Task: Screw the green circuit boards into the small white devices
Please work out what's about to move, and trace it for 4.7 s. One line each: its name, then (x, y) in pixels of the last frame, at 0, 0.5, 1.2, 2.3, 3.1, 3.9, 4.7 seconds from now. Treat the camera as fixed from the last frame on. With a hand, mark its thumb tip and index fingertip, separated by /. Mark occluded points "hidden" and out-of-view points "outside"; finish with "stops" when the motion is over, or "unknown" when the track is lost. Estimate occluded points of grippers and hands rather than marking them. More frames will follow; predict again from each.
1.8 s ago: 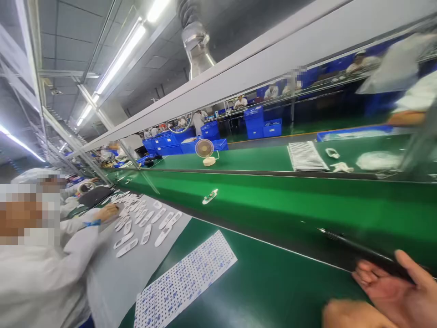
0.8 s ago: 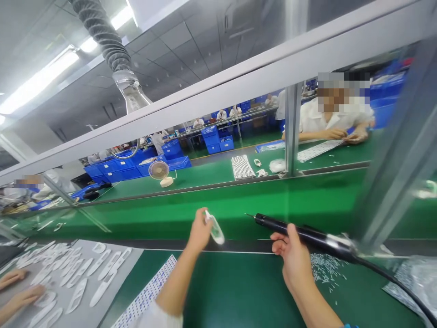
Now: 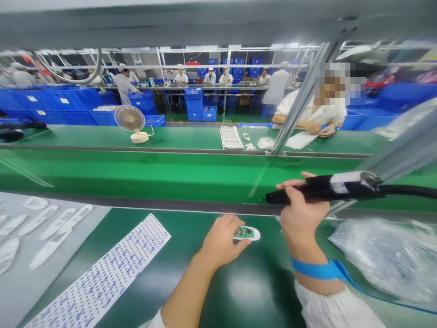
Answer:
black electric screwdriver: (322, 189) (292, 184) (283, 185) (277, 185) (316, 183) (317, 182) (320, 181)
white device with green circuit board: (244, 233) (237, 225) (238, 225) (237, 225) (248, 223) (244, 190) (309, 164)
left hand: (245, 237)/(244, 226) (238, 228)/(238, 225) (239, 228)/(238, 225) (239, 229)/(238, 227) (237, 227)/(238, 223) (230, 192)/(227, 190) (269, 222)/(271, 218)
right hand: (286, 183)/(301, 175) (257, 185)/(267, 183) (252, 187)/(262, 186) (247, 190)/(259, 189) (289, 176)/(294, 179) (296, 175)/(297, 178) (297, 175)/(299, 179)

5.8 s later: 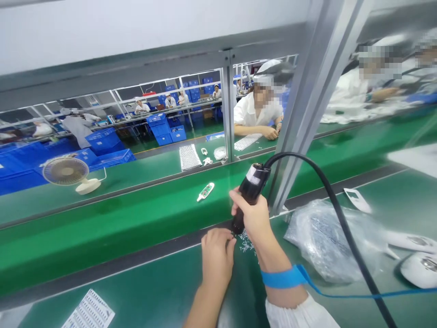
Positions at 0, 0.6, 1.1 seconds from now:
black electric screwdriver: (250, 192) (273, 189) (260, 193)
left hand: (230, 237)/(232, 238) (248, 263)/(248, 242) (253, 266)/(258, 243)
right hand: (229, 189)/(234, 191) (250, 182)/(254, 185) (259, 181)/(243, 187)

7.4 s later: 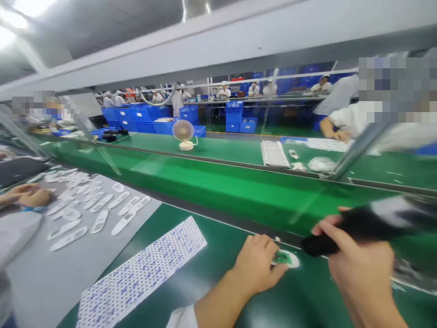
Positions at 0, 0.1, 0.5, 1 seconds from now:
black electric screwdriver: (369, 223) (365, 223) (350, 224) (343, 223)

